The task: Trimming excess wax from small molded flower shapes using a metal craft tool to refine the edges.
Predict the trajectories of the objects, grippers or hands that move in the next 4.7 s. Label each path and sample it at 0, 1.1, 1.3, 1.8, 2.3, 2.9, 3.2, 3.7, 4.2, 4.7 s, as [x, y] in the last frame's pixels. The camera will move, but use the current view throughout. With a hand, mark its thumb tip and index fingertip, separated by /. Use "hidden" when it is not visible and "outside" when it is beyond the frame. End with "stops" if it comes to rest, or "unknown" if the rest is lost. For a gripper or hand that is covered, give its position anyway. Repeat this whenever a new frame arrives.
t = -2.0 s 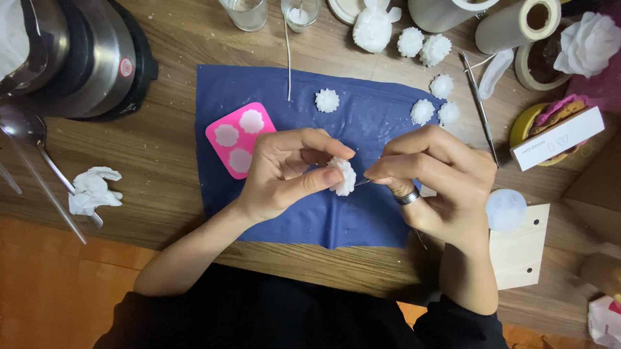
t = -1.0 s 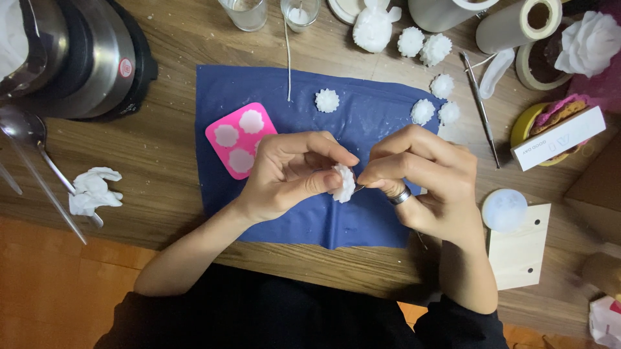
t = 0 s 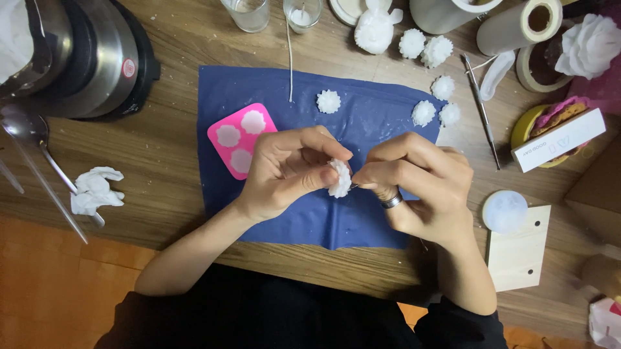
flat metal craft blade: [355, 186] [379, 166] [379, 169] [381, 169] [379, 168] [376, 168] [380, 169] stops
left hand: [338, 173]/[347, 160] [336, 171]/[335, 161] [337, 173]/[334, 161] [337, 176]/[338, 166] [336, 175]/[342, 166] [339, 182]/[351, 168] stops
right hand: [384, 169]/[360, 180] [370, 180]/[374, 172] [372, 182]/[377, 177] [373, 181]/[373, 178] [374, 181]/[370, 176] [375, 180]/[368, 180] [371, 180]/[373, 178] [369, 188]/[380, 175] [370, 186]/[372, 179] [368, 189]/[372, 182]

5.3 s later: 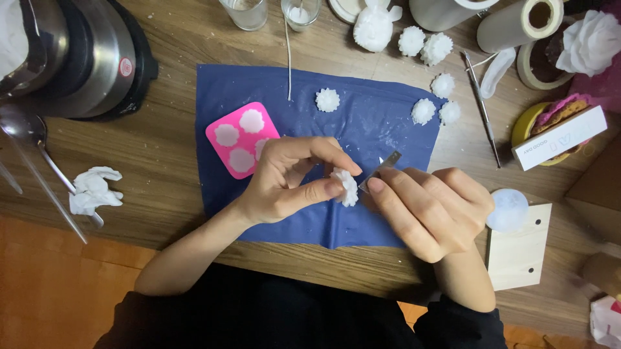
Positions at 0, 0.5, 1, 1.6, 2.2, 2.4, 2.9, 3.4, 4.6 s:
white wax flower: [345, 187] [339, 174] [337, 172] [338, 176] [339, 176] [339, 177] [337, 177] [339, 177] [341, 181]
flat metal craft blade: [381, 170] [384, 153] [376, 158] stops
left hand: [345, 186]/[355, 173] [337, 172]/[353, 149] [335, 167]/[337, 156] [336, 169]/[341, 159] [335, 170]/[341, 161] [336, 169]/[342, 161] [335, 169]/[341, 159] [336, 171]/[340, 159] [341, 179]/[348, 163]
right hand: [372, 188]/[379, 180] [393, 168]/[384, 168] [399, 163]/[367, 172] [394, 171]/[361, 177] [389, 174]/[361, 179] [387, 172]/[361, 180] [388, 179]/[357, 177] [386, 172]/[359, 178] [388, 168]/[364, 178]

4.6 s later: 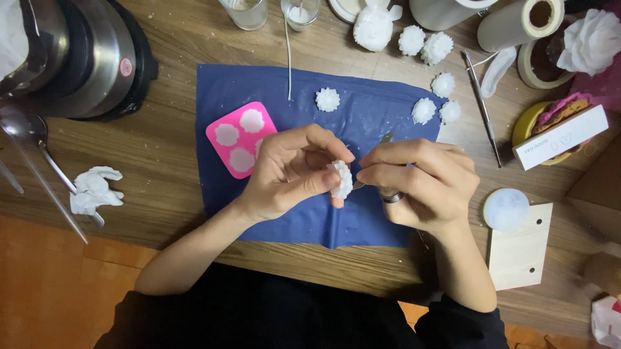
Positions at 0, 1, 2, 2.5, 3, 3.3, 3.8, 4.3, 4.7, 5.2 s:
white wax flower: [341, 179] [339, 181] [337, 174] [335, 178] [336, 181] [336, 182] [338, 184] [337, 169] [324, 149] [324, 147]
flat metal craft blade: [374, 159] [353, 185] [382, 167] [380, 168] [380, 172] [377, 173] [382, 167] [388, 144] [369, 168] [350, 161]
left hand: [340, 177]/[347, 162] [338, 179]/[343, 164] [339, 177]/[337, 163] [341, 179]/[341, 164] [340, 181]/[344, 168] [340, 181]/[344, 168] [345, 183]/[350, 169] [339, 171]/[349, 158] [328, 153]/[333, 146] [329, 144]/[332, 135]
right hand: [387, 166]/[364, 176] [360, 183]/[357, 184] [373, 189]/[372, 178] [370, 174]/[365, 181] [370, 189]/[365, 185] [369, 208]/[362, 189] [370, 196]/[361, 184] [386, 154]/[380, 162] [375, 161]/[374, 166] [353, 163]/[360, 169]

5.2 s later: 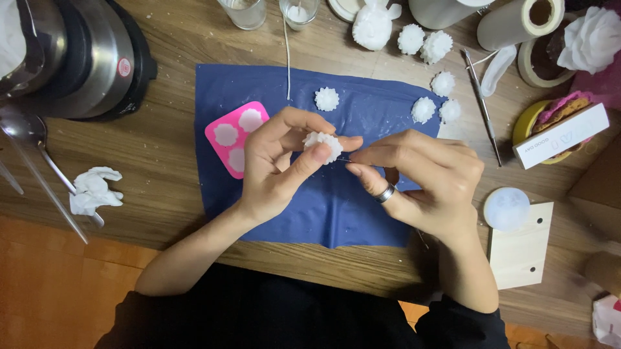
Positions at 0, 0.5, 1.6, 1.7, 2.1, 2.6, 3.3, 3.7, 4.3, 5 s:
white wax flower: [323, 146] [319, 134] [344, 136] [343, 138] [342, 148] [331, 142] [333, 160] [334, 160] [338, 159] [343, 148]
flat metal craft blade: [349, 161] [356, 151] [372, 156] [372, 157] [369, 163] [350, 174] [343, 174] [340, 178] [355, 189] [406, 173]
left hand: [328, 144]/[330, 135] [322, 135]/[336, 121] [343, 154]/[342, 104] [344, 157]/[342, 107] [350, 164]/[346, 125] [339, 155]/[337, 128] [339, 152]/[340, 150] [338, 154]/[342, 152] [354, 175]/[331, 152] [340, 161]/[344, 117]
right hand: [352, 163]/[359, 168] [362, 152]/[367, 163] [368, 163]/[364, 134] [369, 163]/[364, 137] [365, 169]/[371, 157] [359, 180]/[361, 183] [355, 175]/[353, 173] [353, 178]/[351, 176] [368, 192]/[374, 190] [410, 170]/[417, 174]

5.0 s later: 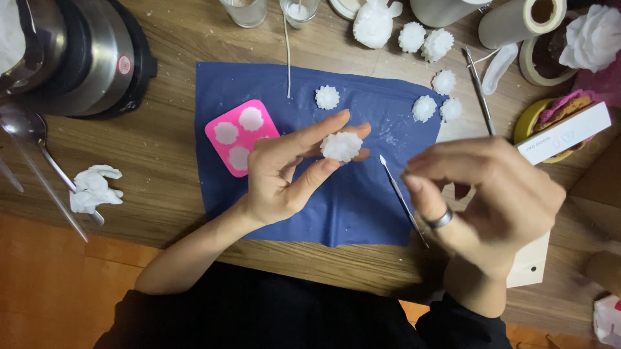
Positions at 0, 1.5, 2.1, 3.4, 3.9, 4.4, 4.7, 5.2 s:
white wax flower: [342, 146] [341, 155] [330, 168] [334, 187] [336, 190] [338, 113] [340, 121] [342, 137]
flat metal craft blade: [406, 172] [374, 157] [397, 151] [389, 164] [380, 159] [389, 106] [375, 121] [365, 134]
left hand: [339, 160]/[343, 116] [337, 156]/[339, 139] [331, 166]/[337, 159] [329, 184]/[340, 176] [335, 189]/[339, 177] [335, 137]/[339, 86] [336, 140]/[339, 96] [346, 157]/[335, 117]
right hand: [409, 168]/[417, 173] [381, 147]/[380, 157] [393, 188]/[379, 163] [383, 188]/[371, 181] [379, 187]/[368, 179] [421, 118]/[392, 79] [389, 130]/[372, 116] [386, 148]/[376, 140]

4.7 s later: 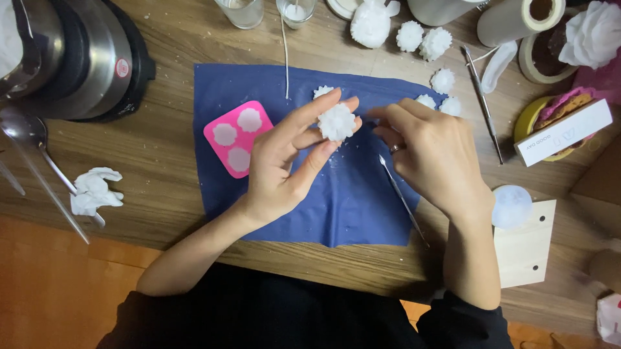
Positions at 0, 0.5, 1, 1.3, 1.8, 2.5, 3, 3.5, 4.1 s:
white wax flower: [337, 122] [339, 138] [338, 141] [337, 136] [329, 112] [335, 99] [351, 71] stops
flat metal craft blade: [374, 121] [364, 135] [362, 141] hidden hidden hidden hidden hidden hidden
white wax flower: [425, 103] [425, 103] [425, 103] [425, 103] [425, 103] [425, 103] [425, 103] [425, 103] [418, 123]
left hand: [334, 141]/[336, 97] [344, 158]/[333, 118] [343, 157]/[331, 121] [344, 153]/[331, 119] [339, 128]/[328, 106] [345, 119]/[341, 99] [357, 92]/[367, 65] [421, 117]/[427, 98] [433, 124]/[425, 124]
right hand: [388, 129]/[371, 116] [385, 148]/[375, 140] [373, 143]/[374, 143] [363, 154]/[374, 153] [350, 232]/[343, 237] [347, 248]/[338, 259] [347, 255]/[338, 266] [348, 266]/[337, 276] [344, 266]/[339, 281]

